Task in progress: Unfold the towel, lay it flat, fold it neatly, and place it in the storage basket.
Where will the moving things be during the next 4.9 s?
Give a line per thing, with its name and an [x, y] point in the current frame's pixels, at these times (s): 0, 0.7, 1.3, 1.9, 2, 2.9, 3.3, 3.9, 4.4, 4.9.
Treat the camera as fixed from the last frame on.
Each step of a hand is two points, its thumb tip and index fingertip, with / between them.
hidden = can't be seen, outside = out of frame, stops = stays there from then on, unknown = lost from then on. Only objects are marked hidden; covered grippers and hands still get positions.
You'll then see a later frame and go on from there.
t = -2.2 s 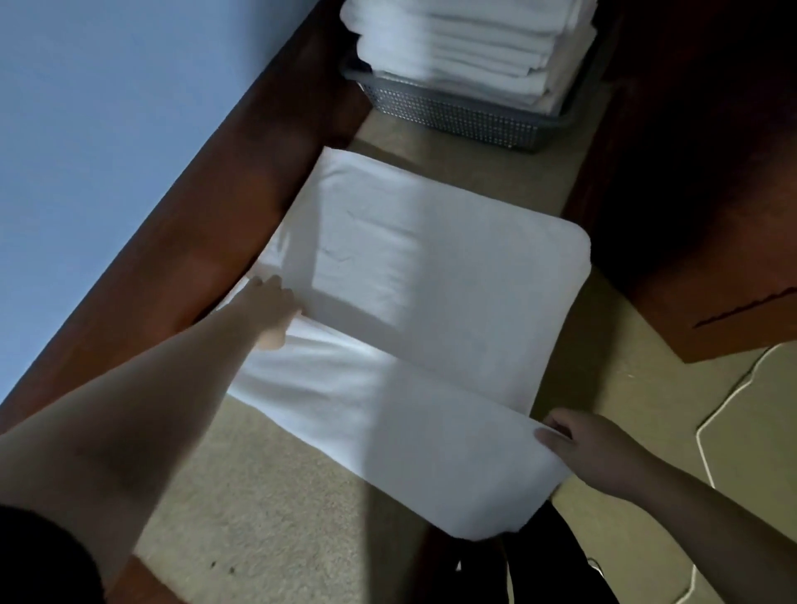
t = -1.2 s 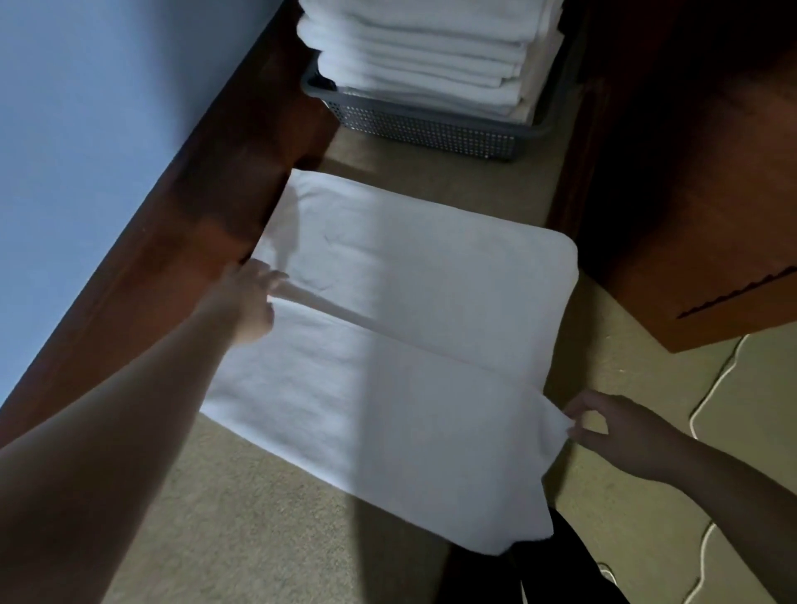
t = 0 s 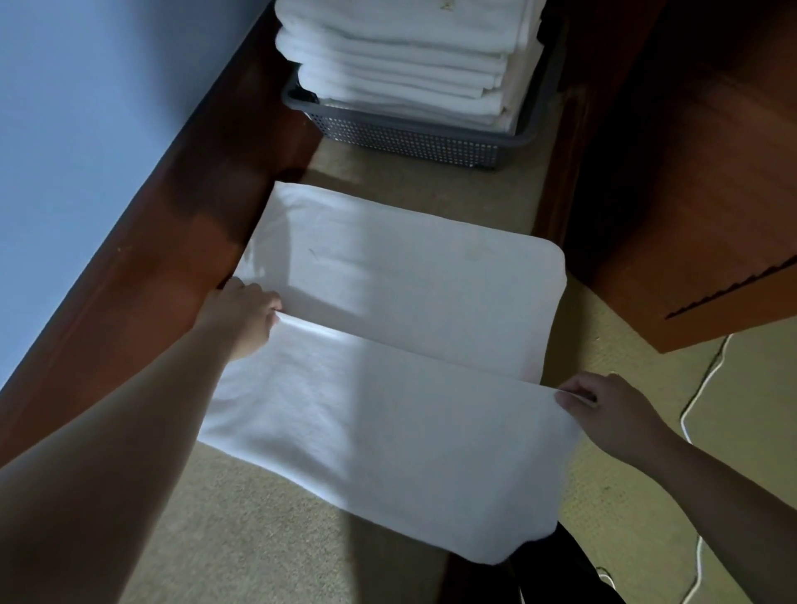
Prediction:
white towel with gold lettering: [392, 365] [384, 367] [390, 359] [391, 368] [391, 368] [421, 352] [393, 385] [390, 420] [388, 425] [370, 431]
left hand: [276, 312]/[279, 310] [253, 327]/[229, 306] [341, 438]/[289, 392] [295, 366]/[247, 344] [343, 339]/[312, 297] [398, 249]/[393, 237] unknown
right hand: [556, 394]/[558, 403] [590, 417]/[590, 410] [424, 538]/[400, 491] [520, 483]/[496, 439] [529, 418]/[519, 375] [539, 267]/[559, 260] [550, 349]/[570, 347] [487, 525]/[455, 499] [512, 540]/[478, 502] outside/[491, 562]

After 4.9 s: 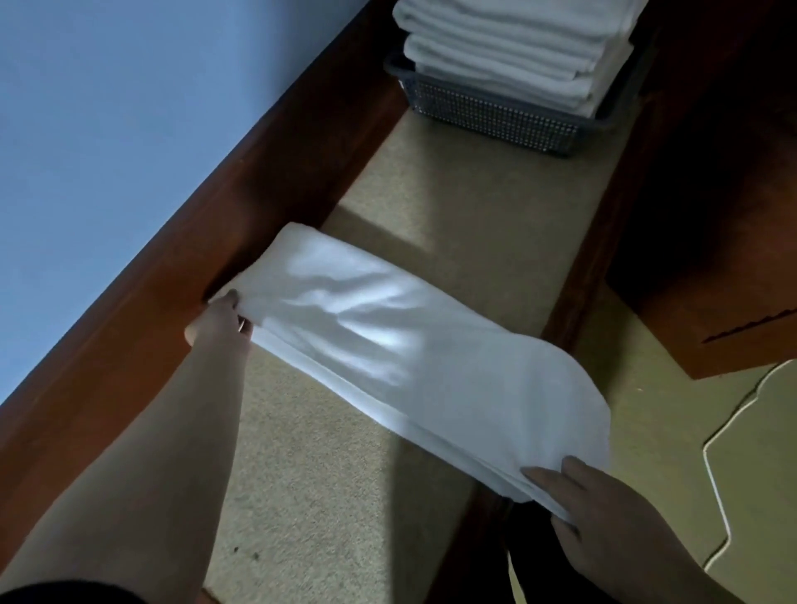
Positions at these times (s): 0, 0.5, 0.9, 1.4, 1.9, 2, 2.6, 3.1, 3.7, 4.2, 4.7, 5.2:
white towel with gold lettering: [417, 367] [412, 360] [412, 361] [426, 367] [433, 370] [425, 368] [417, 363] [404, 348] [410, 336] [423, 356] [428, 359] [429, 358]
left hand: [248, 293]/[232, 303] [257, 309]/[249, 319] [412, 345]/[385, 309] [429, 297]/[426, 289] [429, 276]/[408, 278] [415, 268]/[389, 263] [323, 351]/[288, 347] [316, 358]/[283, 350] [378, 321]/[315, 342] [491, 402]/[439, 405] [531, 447]/[492, 452] [551, 456]/[524, 486]
right hand: [549, 530]/[520, 486] [542, 512]/[537, 477] [599, 379]/[611, 368] [623, 389]/[624, 405] [632, 390]/[629, 408] [616, 392]/[615, 389] [393, 291]/[386, 277] [298, 239]/[312, 235] [304, 290]/[296, 248] [458, 367]/[431, 328] [553, 383]/[528, 354] [582, 401]/[573, 386]

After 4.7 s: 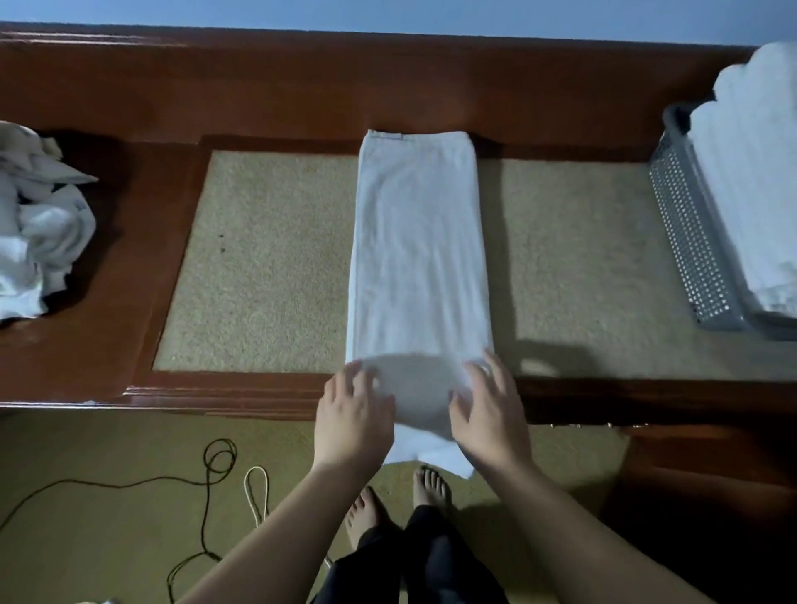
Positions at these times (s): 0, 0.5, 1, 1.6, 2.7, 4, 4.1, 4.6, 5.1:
white towel with gold lettering: [418, 293] [421, 298] [422, 323] [417, 316] [433, 184] [423, 211] [428, 204] [423, 208] [419, 195]
left hand: [390, 396]/[371, 371] [391, 410]/[363, 421] [376, 470]/[359, 469] [393, 443]/[375, 407] [371, 146]/[359, 150] [378, 121]/[358, 124] [402, 122]/[383, 115] [416, 155]/[394, 131] [410, 215]/[389, 184]
right hand: [454, 396]/[468, 366] [453, 428]/[465, 426] [480, 460]/[484, 455] [490, 450]/[497, 421] [513, 150]/[521, 153] [473, 132]/[493, 134] [460, 138]/[472, 126] [426, 141]/[450, 142] [428, 223]/[440, 198]

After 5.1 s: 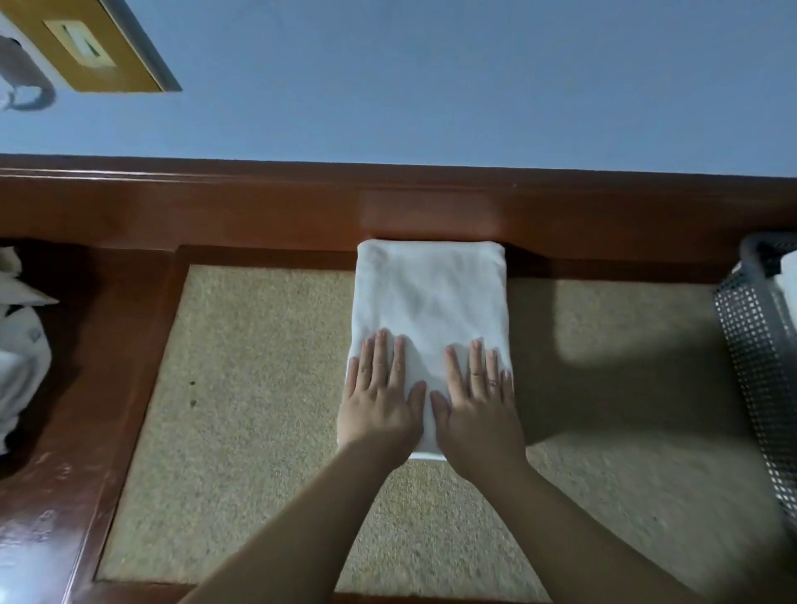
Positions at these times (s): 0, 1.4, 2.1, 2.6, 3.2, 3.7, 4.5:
white towel with gold lettering: [430, 349] [452, 397] [447, 427] [444, 430] [552, 442] outside outside
left hand: [418, 379]/[393, 334] [354, 503]/[373, 458] [388, 315]/[392, 301] [391, 416]/[369, 431] [540, 412]/[513, 457] outside outside
right hand: [440, 390]/[456, 348] [585, 540]/[558, 475] [517, 325]/[521, 301] [522, 425]/[520, 439] [782, 423]/[748, 466] outside outside

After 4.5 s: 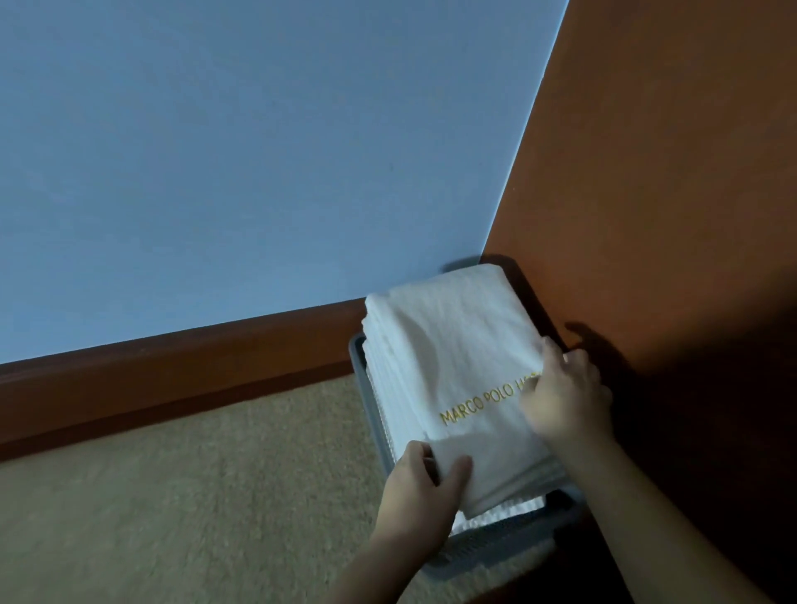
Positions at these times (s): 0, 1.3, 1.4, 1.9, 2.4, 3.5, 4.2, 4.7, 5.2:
white towel with gold lettering: [467, 386] hidden hidden hidden hidden outside stops
right hand: [534, 380]/[549, 341] outside outside outside unknown

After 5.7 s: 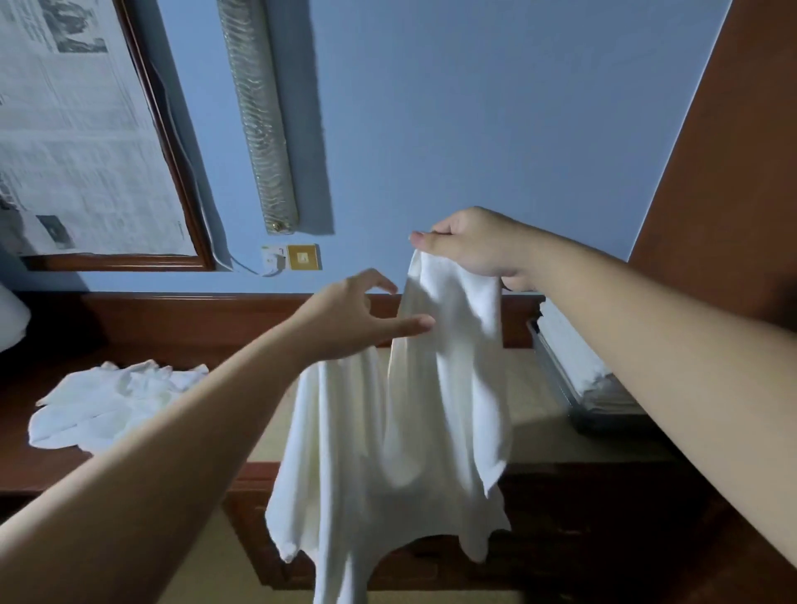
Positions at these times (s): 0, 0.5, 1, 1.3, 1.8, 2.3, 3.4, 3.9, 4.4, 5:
white towel with gold lettering: [392, 455] [403, 377] [383, 381] [387, 376] [413, 423] [418, 449] [385, 454] [389, 426] [431, 431] [422, 385]
left hand: [428, 321]/[393, 311] [344, 230]/[331, 250] [319, 238]/[307, 257] [317, 239]/[299, 259] [412, 334]/[375, 334] [390, 378]/[374, 359] [338, 311]/[354, 314] unknown
right hand: [413, 234]/[460, 243] [484, 271]/[514, 267] [492, 261]/[541, 249] [502, 241]/[530, 249] [507, 302]/[503, 308] [524, 270]/[509, 267] [496, 340]/[460, 328] [582, 282]/[582, 299] [502, 244]/[538, 242] [511, 277]/[554, 267]

